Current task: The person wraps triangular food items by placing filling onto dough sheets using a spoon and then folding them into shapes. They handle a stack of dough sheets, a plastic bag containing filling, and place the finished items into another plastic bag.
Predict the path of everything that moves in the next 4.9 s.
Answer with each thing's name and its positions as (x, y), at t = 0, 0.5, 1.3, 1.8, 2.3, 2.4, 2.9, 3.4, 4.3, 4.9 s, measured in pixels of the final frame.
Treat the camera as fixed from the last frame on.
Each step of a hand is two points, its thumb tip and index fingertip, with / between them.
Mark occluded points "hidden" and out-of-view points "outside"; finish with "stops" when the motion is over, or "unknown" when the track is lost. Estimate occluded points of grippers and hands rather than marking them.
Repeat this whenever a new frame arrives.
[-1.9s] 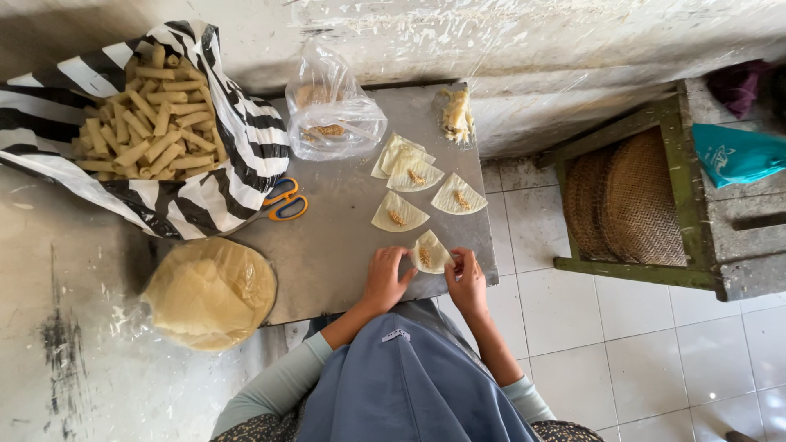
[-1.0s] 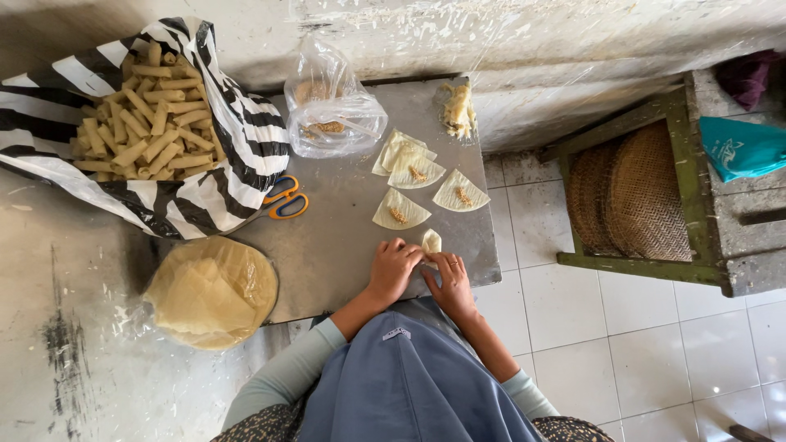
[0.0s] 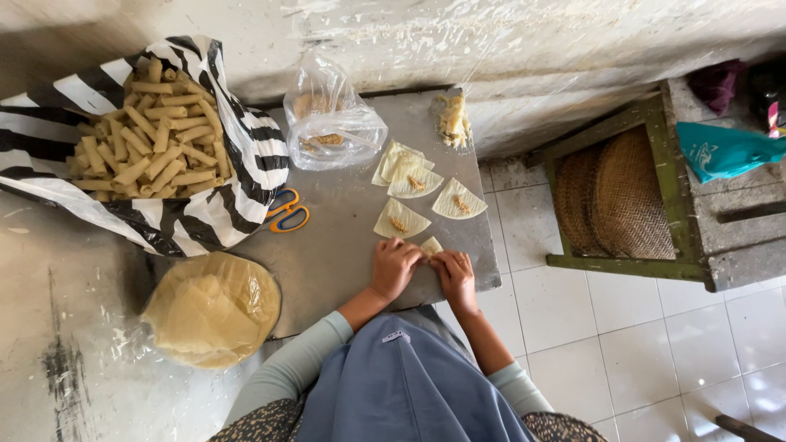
triangular dough wrapper with filling: (430, 249) (427, 255) (400, 231) hidden hidden hidden hidden hidden hidden hidden
triangular dough wrapper with filling: (399, 221) (399, 221) (399, 221) (403, 231) (410, 221) (411, 220) (414, 229) (416, 227) (418, 230) (419, 245)
left hand: (423, 258)/(424, 255) (424, 256)/(415, 252) (389, 246)/(378, 236) (356, 214)/(340, 202) (417, 237)/(403, 215) (411, 236)/(401, 218) (408, 232)/(409, 227) (412, 232)/(414, 224) (408, 228)/(408, 224) (410, 234)/(405, 227)
right hand: (436, 262)/(437, 257) (435, 258)/(435, 255) (456, 239)/(458, 213) (434, 226)/(440, 221) (425, 224)/(431, 215) (420, 226)/(423, 217) (423, 242)/(416, 227) (431, 232)/(423, 225) (424, 226)/(422, 218) (434, 248)/(419, 230)

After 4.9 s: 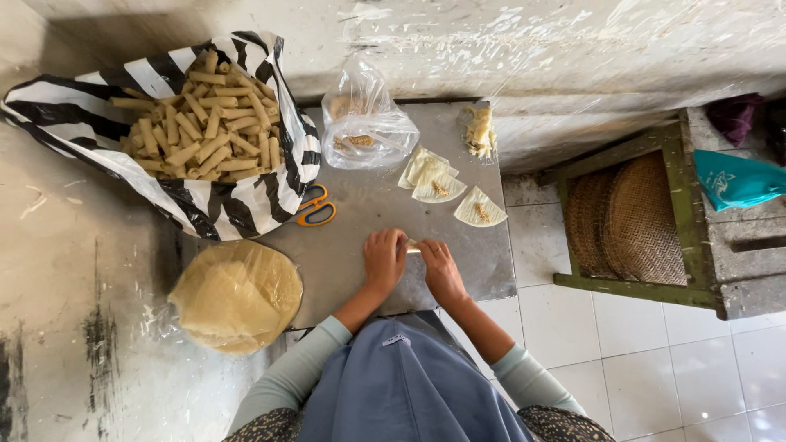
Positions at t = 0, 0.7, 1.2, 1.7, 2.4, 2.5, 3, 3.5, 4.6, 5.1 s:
triangular dough wrapper with filling: (413, 248) (94, 170) hidden hidden hidden hidden hidden hidden hidden hidden
triangular dough wrapper with filling: (479, 210) (479, 210) (456, 231) (449, 222) (427, 220) (427, 222) (428, 222) (426, 226) (425, 232) (169, 119)
triangular dough wrapper with filling: (437, 187) (437, 187) (437, 187) (437, 187) (437, 187) (437, 187) (437, 187) (437, 187) (437, 187) (396, 216)
left hand: (409, 245)/(404, 238) (95, 197)/(106, 187) (333, 212)/(319, 202) (417, 234)/(412, 225) (415, 230)/(411, 227) (416, 229)/(413, 226) (420, 225)/(413, 221) (417, 228)/(414, 227) (376, 208)/(359, 200) (373, 206)/(368, 204)
right hand: (432, 260)/(418, 243) (497, 241)/(500, 226) (454, 238)/(460, 238) (440, 232)/(450, 221) (426, 233)/(429, 218) (427, 231)/(430, 224) (432, 227)/(436, 222) (434, 231)/(434, 226) (426, 237)/(422, 224) (238, 157)/(229, 120)

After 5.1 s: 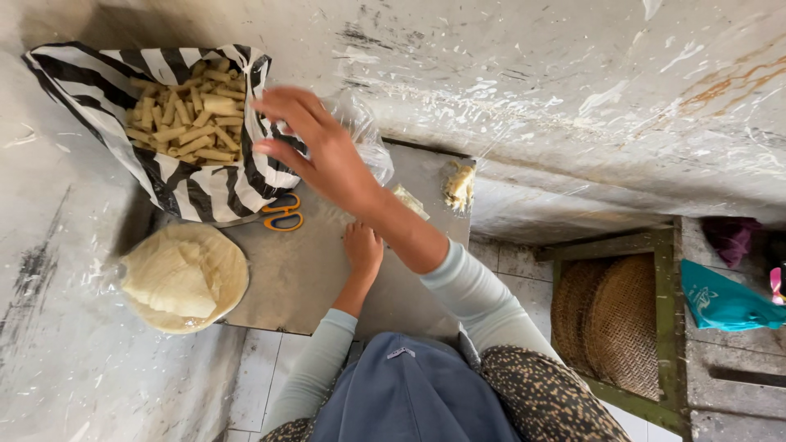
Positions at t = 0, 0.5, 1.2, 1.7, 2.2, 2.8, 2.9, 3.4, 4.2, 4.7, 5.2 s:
triangular dough wrapper with filling: (381, 238) (373, 250) (383, 240) (383, 243) (380, 244) (378, 249) (378, 249) (377, 237) (225, 200) hidden hidden
small white plastic spoon: hidden hidden hidden hidden hidden hidden hidden hidden (375, 214) (397, 222) (440, 240)
left hand: (377, 228)/(372, 225) (350, 257)/(344, 255) (376, 257)/(373, 250) (376, 257)/(375, 250) (375, 250)/(368, 246) (374, 252)/(360, 246) (373, 251)/(356, 241) (383, 251)/(374, 236) (236, 201)/(224, 200) (382, 248)/(380, 238) (410, 231)/(400, 225)
right hand: (271, 150)/(271, 117) (399, 255)/(406, 245) (387, 265)/(381, 252) (393, 265)/(388, 253) (389, 253)/(386, 246) (385, 250)/(384, 245) (389, 258)/(383, 247) (393, 242)/(383, 215) (395, 212)/(394, 203) (425, 231)/(428, 222) (458, 248)/(460, 239)

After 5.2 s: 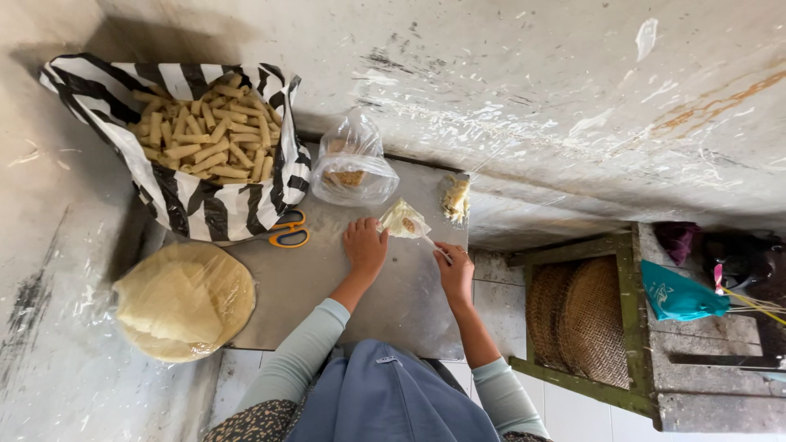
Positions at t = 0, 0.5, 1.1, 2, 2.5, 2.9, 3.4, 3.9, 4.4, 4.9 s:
triangular dough wrapper with filling: (404, 222) (407, 227) (370, 265) (346, 277) (340, 277) (338, 274) (330, 280) stops
small white plastic spoon: (429, 241) (433, 246) (442, 240) (384, 202) stops
left hand: (387, 231)/(378, 224) (384, 232)/(379, 231) (337, 267)/(331, 266) (333, 279)/(324, 267) (339, 289)/(333, 268) (341, 277)/(342, 273) (337, 280)/(334, 276) (333, 276)/(329, 273) (333, 278)/(327, 278) (328, 274)/(321, 264)
right hand: (436, 250)/(437, 241) (436, 255)/(439, 246) (442, 246)/(441, 237) (367, 265)/(374, 251) (350, 282)/(355, 267) (352, 286)/(348, 274) (352, 284)/(350, 277) (349, 276)/(349, 270) (349, 276)/(351, 270) (355, 286)/(344, 257)

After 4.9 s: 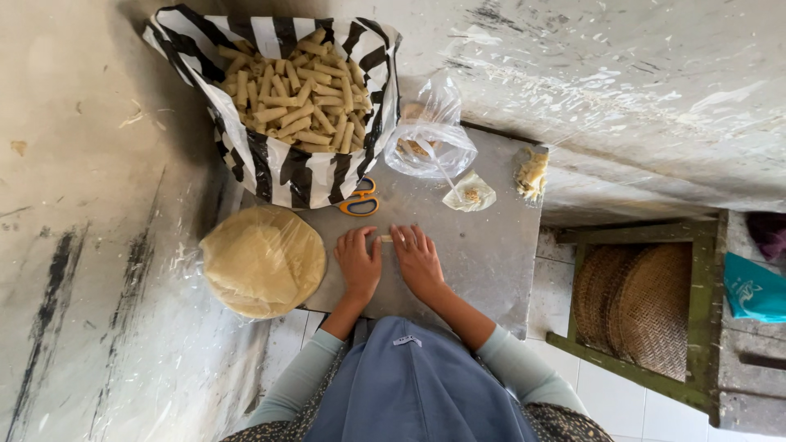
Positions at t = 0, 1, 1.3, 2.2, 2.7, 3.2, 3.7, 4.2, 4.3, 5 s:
triangular dough wrapper with filling: (469, 194) (461, 207) (465, 203) (444, 245) (441, 250) (441, 255) (438, 255) (440, 260) (438, 262) (465, 255)
left hand: (379, 239)/(373, 229) (400, 203)/(398, 195) (439, 220)/(428, 208) (433, 264)/(429, 254) (422, 266)/(428, 260) (426, 268)/(427, 264) (427, 262)/(425, 259) (433, 264)/(427, 260) (431, 264)/(426, 251) (396, 261)/(390, 246)
right hand: (404, 254)/(396, 225) (476, 206)/(485, 203) (481, 207)/(483, 205) (452, 259)/(457, 256) (433, 276)/(438, 262) (437, 275)/(440, 268) (436, 270)/(438, 267) (441, 267)/(446, 264) (442, 270)/(443, 265) (462, 260)/(465, 245)

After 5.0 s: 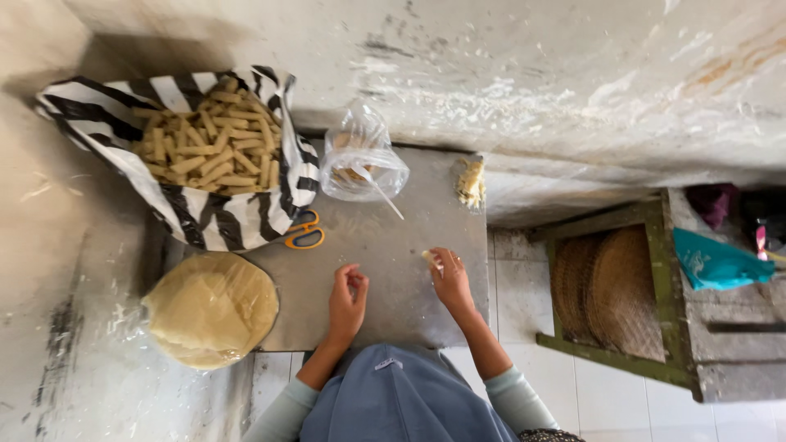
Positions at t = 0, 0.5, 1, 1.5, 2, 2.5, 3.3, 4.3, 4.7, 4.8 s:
triangular dough wrapper with filling: (431, 258) (187, 109) hidden hidden hidden hidden hidden hidden hidden hidden
clear plastic bag of filling: (361, 162) (361, 162) (373, 187) (341, 209) (334, 229) (446, 441) outside outside outside outside
left hand: (366, 278)/(357, 264) (362, 267)/(354, 255) (375, 211)/(352, 201) (374, 226)/(363, 227) (362, 254)/(374, 235) (400, 387)/(406, 384) outside outside outside outside
right hand: (429, 263)/(429, 248) (360, 163)/(361, 155) (406, 197)/(429, 185) (409, 228)/(417, 220) (384, 280)/(393, 279) outside outside outside outside outside

